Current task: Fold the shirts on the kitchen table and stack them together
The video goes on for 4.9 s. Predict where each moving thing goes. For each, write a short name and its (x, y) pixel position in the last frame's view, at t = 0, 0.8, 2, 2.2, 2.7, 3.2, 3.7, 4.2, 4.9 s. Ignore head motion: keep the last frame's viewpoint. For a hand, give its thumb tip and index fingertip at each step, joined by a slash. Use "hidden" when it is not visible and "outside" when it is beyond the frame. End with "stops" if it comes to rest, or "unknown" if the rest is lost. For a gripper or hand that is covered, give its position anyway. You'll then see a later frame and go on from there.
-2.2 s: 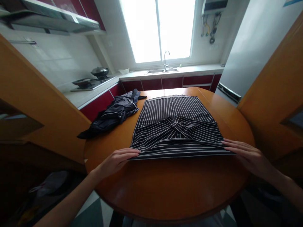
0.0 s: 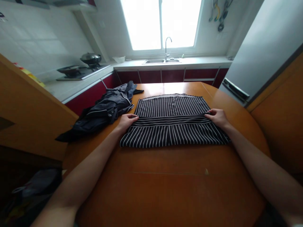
black and white striped shirt: (173, 122) (174, 122) (174, 123) (174, 123) (174, 123) (174, 123) (174, 123) (174, 123) (176, 132)
left hand: (140, 118)/(138, 117) (139, 118)/(138, 119) (143, 114)/(142, 109) (169, 131)/(172, 122) (155, 130)/(154, 120) (130, 121)/(132, 117) (151, 140)/(154, 129) (134, 148)/(139, 134) (118, 154)/(131, 149)
right hand: (205, 115)/(206, 114) (207, 115)/(207, 114) (207, 106)/(207, 102) (176, 127)/(172, 117) (193, 123)/(195, 116) (224, 108)/(218, 107) (195, 125)/(193, 117) (215, 132)/(212, 123) (234, 154)/(224, 153)

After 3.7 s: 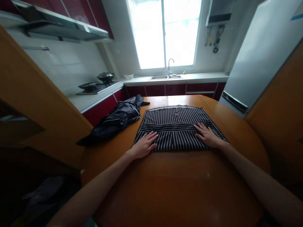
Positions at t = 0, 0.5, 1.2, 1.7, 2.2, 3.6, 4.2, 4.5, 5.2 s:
black and white striped shirt: (178, 129) (178, 129) (178, 135) (176, 141) (175, 138) stops
left hand: (157, 145)/(159, 135) (141, 152)/(146, 139) (128, 156)/(139, 152) (143, 132)/(143, 131) (143, 128)/(142, 130) (174, 140)/(175, 132) (175, 140)/(176, 131) (170, 140)/(169, 131) (156, 148)/(158, 135)
right hand: (195, 132)/(193, 125) (215, 139)/(212, 131) (232, 158)/(223, 157) (208, 128)/(206, 129) (208, 128)/(209, 130) (180, 134)/(182, 126) (185, 135)/(185, 126) (188, 136)/(191, 129) (195, 141)/(192, 131)

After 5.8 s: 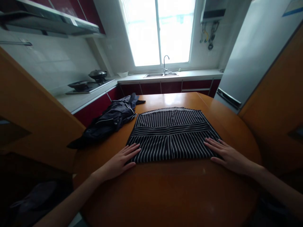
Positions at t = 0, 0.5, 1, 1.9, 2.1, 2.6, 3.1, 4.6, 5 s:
black and white striped shirt: (172, 136) (173, 135) (173, 146) (175, 136) stops
left hand: (135, 163)/(141, 150) (128, 157)/(137, 151) (115, 167)/(121, 168) (140, 123)/(139, 126) (140, 122)/(139, 124) (174, 135)/(174, 127) (133, 125)/(133, 122) (156, 129)/(155, 123) (143, 150)/(146, 136)
right hand: (212, 157)/(204, 143) (227, 151)/(215, 146) (250, 159)/(240, 155) (207, 118)/(207, 118) (206, 118)/(206, 119) (172, 132)/(171, 124) (199, 126)/(200, 121) (200, 123)/(203, 119) (210, 144)/(206, 131)

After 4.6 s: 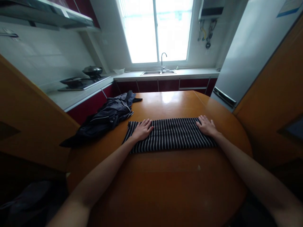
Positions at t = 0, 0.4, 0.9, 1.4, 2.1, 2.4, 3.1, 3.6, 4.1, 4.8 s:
black and white striped shirt: (170, 134) (170, 134) (171, 134) (175, 152) (170, 137) (169, 138) (169, 138) (169, 138) (166, 138) (161, 136)
left hand: (152, 126)/(151, 120) (139, 148)/(143, 134) (126, 148)/(138, 142) (108, 143)/(115, 139) (139, 124)/(136, 126) (154, 118)/(154, 114) (135, 131)/(131, 126) (178, 137)/(175, 128) (178, 147)/(177, 135) (166, 128)/(166, 123)
right hand: (196, 121)/(198, 117) (205, 141)/(201, 128) (214, 142)/(205, 139) (238, 133)/(236, 130) (199, 123)/(200, 122) (188, 114)/(189, 110) (189, 128)/(193, 122) (205, 126)/(206, 126) (203, 129)/(207, 130) (178, 105)/(182, 105)

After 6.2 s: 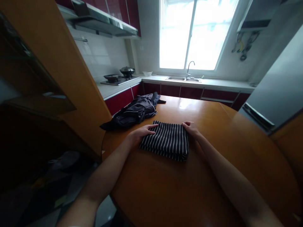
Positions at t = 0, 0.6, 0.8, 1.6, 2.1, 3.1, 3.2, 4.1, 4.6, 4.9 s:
left hand: (158, 134)/(159, 125) (153, 131)/(153, 122) (158, 126)/(159, 120) (166, 134)/(164, 127) unknown
right hand: (183, 124)/(181, 126) (181, 125)/(180, 126) (180, 125)/(180, 126) (179, 154)/(177, 137) (184, 158)/(176, 140) (185, 155)/(176, 140) (185, 156)/(176, 142) (181, 144)/(177, 136) (185, 130)/(188, 128) (190, 127)/(189, 123)

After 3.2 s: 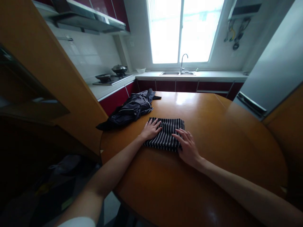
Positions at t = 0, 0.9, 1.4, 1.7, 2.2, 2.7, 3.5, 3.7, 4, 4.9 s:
black and white striped shirt: (165, 134) (165, 134) (165, 134) (165, 134) (165, 134) (165, 132) (208, 124) (227, 122) (236, 120) (241, 116)
left hand: (162, 128)/(161, 121) (166, 129)/(167, 122) (164, 129)/(162, 122) (151, 122)/(153, 118) (140, 130)/(144, 125) (153, 128)/(155, 123) (191, 121)/(191, 116) (211, 118)/(211, 115) (222, 117)/(220, 114) (221, 108)/(221, 105)
right hand: (182, 147)/(172, 135) (177, 136)/(173, 129) (181, 123)/(184, 121) (185, 119)/(184, 116) (173, 150)/(170, 138) (182, 150)/(171, 139) (229, 136)/(219, 126) (254, 134)/(243, 124) (266, 135)/(255, 124) (239, 115)/(239, 111)

